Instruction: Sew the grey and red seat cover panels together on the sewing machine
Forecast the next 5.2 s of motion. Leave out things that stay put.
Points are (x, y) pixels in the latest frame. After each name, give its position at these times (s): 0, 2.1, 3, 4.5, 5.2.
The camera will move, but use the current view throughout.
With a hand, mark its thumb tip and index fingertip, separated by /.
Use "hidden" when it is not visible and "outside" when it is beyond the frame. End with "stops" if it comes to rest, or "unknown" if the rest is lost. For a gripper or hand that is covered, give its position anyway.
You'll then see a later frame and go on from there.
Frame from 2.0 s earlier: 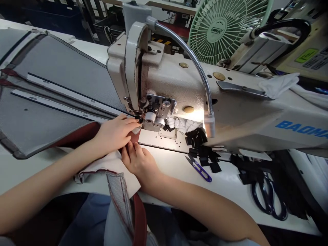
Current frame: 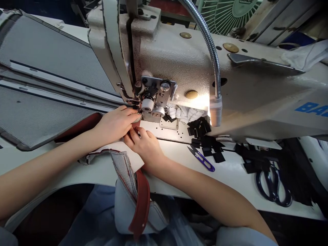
grey seat cover panel with white strips: (45, 83) (26, 85) (48, 76) (51, 68) (44, 65)
dark red seat cover panel: (129, 169) (171, 202) (146, 180) (146, 195) (111, 195)
left hand: (131, 121)/(138, 121) (149, 159)/(147, 145) (127, 128)/(134, 129) (124, 147)/(125, 131) (106, 152)/(121, 138)

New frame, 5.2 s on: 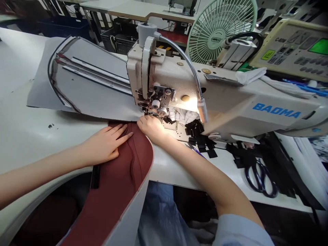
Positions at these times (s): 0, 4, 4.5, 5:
grey seat cover panel with white strips: (87, 77) hidden (63, 142) (77, 140)
dark red seat cover panel: (120, 181) (129, 170) (134, 158) (137, 149)
right hand: (144, 124)/(142, 126) (147, 151)/(126, 143) unknown

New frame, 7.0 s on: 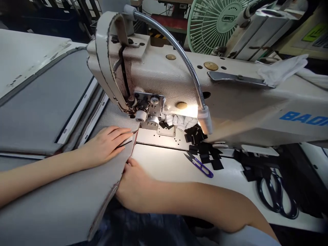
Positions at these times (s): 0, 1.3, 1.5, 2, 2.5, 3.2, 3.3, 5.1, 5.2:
grey seat cover panel with white strips: (61, 140) (66, 135) (66, 136) (63, 137) (64, 135) (66, 125) (67, 123) (62, 119) (54, 120)
left hand: (124, 147)/(134, 136) (129, 132)/(137, 125) (127, 133)/(139, 129) (128, 131)/(138, 125) (124, 126)/(135, 125) (129, 128)/(133, 120) (129, 127)/(130, 121) unknown
right hand: (121, 192)/(121, 194) (127, 172)/(124, 175) (126, 172)/(123, 175) (126, 171)/(124, 174) (128, 167)/(127, 171) (127, 162)/(131, 163) (128, 159)/(131, 160) (116, 169)/(119, 173) (117, 165)/(119, 167)

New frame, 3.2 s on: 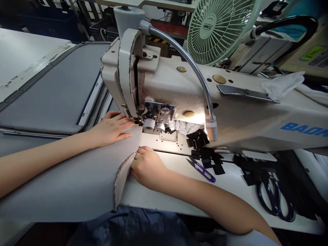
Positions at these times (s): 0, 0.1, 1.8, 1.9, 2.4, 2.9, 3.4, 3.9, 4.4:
grey seat cover panel with white strips: (69, 130) (70, 128) (65, 124) (59, 126) (68, 121) (68, 118) (70, 113) (72, 112) (71, 110)
dark red seat cover panel: hidden hidden (135, 151) (135, 150) (133, 148) (137, 151) (138, 143) (136, 141) (134, 139)
right hand: (130, 167)/(134, 168) (131, 164)/(134, 165) (118, 175)/(121, 178) (120, 171)/(121, 173) (127, 167)/(127, 171) (130, 172)/(129, 163) (132, 160)/(131, 156) (132, 156)/(130, 154) (130, 153)/(127, 146)

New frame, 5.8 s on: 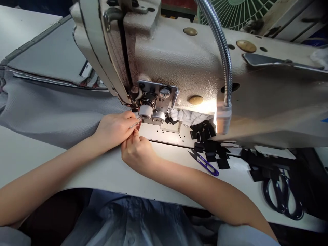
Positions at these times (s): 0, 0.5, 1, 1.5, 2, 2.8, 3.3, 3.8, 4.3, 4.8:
grey seat cover panel with white strips: (56, 92) (59, 89) (60, 92) (59, 90) (60, 92) (59, 93) (61, 90) (60, 91) (59, 86) (52, 94)
dark red seat cover panel: (137, 127) (137, 124) (137, 123) (137, 123) (137, 124) hidden hidden (137, 121) (130, 120) hidden
left hand: (134, 123)/(135, 123) (135, 119)/(131, 120) (134, 120)/(129, 121) (133, 119)/(127, 121) (134, 122)/(131, 126) (133, 122)/(130, 126) (132, 120)/(130, 126) (122, 133)/(124, 115) (125, 122)/(126, 117) (125, 130)/(135, 128)
right hand: (128, 143)/(127, 136) (130, 139)/(128, 132) (133, 137)/(129, 134) (134, 134)/(129, 131) (132, 136)/(128, 133) (137, 134)/(129, 134) (137, 133)/(129, 132) (132, 132)/(128, 130) (114, 130)/(118, 126) (129, 146)/(127, 151)

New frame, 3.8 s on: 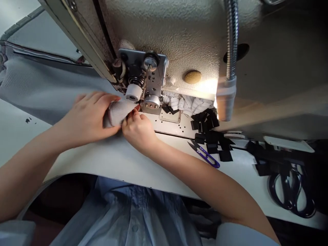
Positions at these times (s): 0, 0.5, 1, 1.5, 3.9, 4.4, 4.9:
grey seat cover panel with white strips: (50, 74) (48, 68) (42, 77) (40, 74) (43, 69) (31, 26) (19, 46)
dark red seat cover panel: (136, 109) (129, 108) hidden hidden hidden hidden hidden
left hand: (119, 121)/(121, 102) (120, 109)/(123, 104) (123, 118)/(133, 117) (123, 113)/(135, 111) unknown
right hand: (131, 121)/(128, 119) (111, 118)/(116, 114) (126, 135)/(126, 140) (128, 129)/(127, 135) (122, 113)/(119, 116) (119, 120)/(112, 119) (118, 128)/(124, 137)

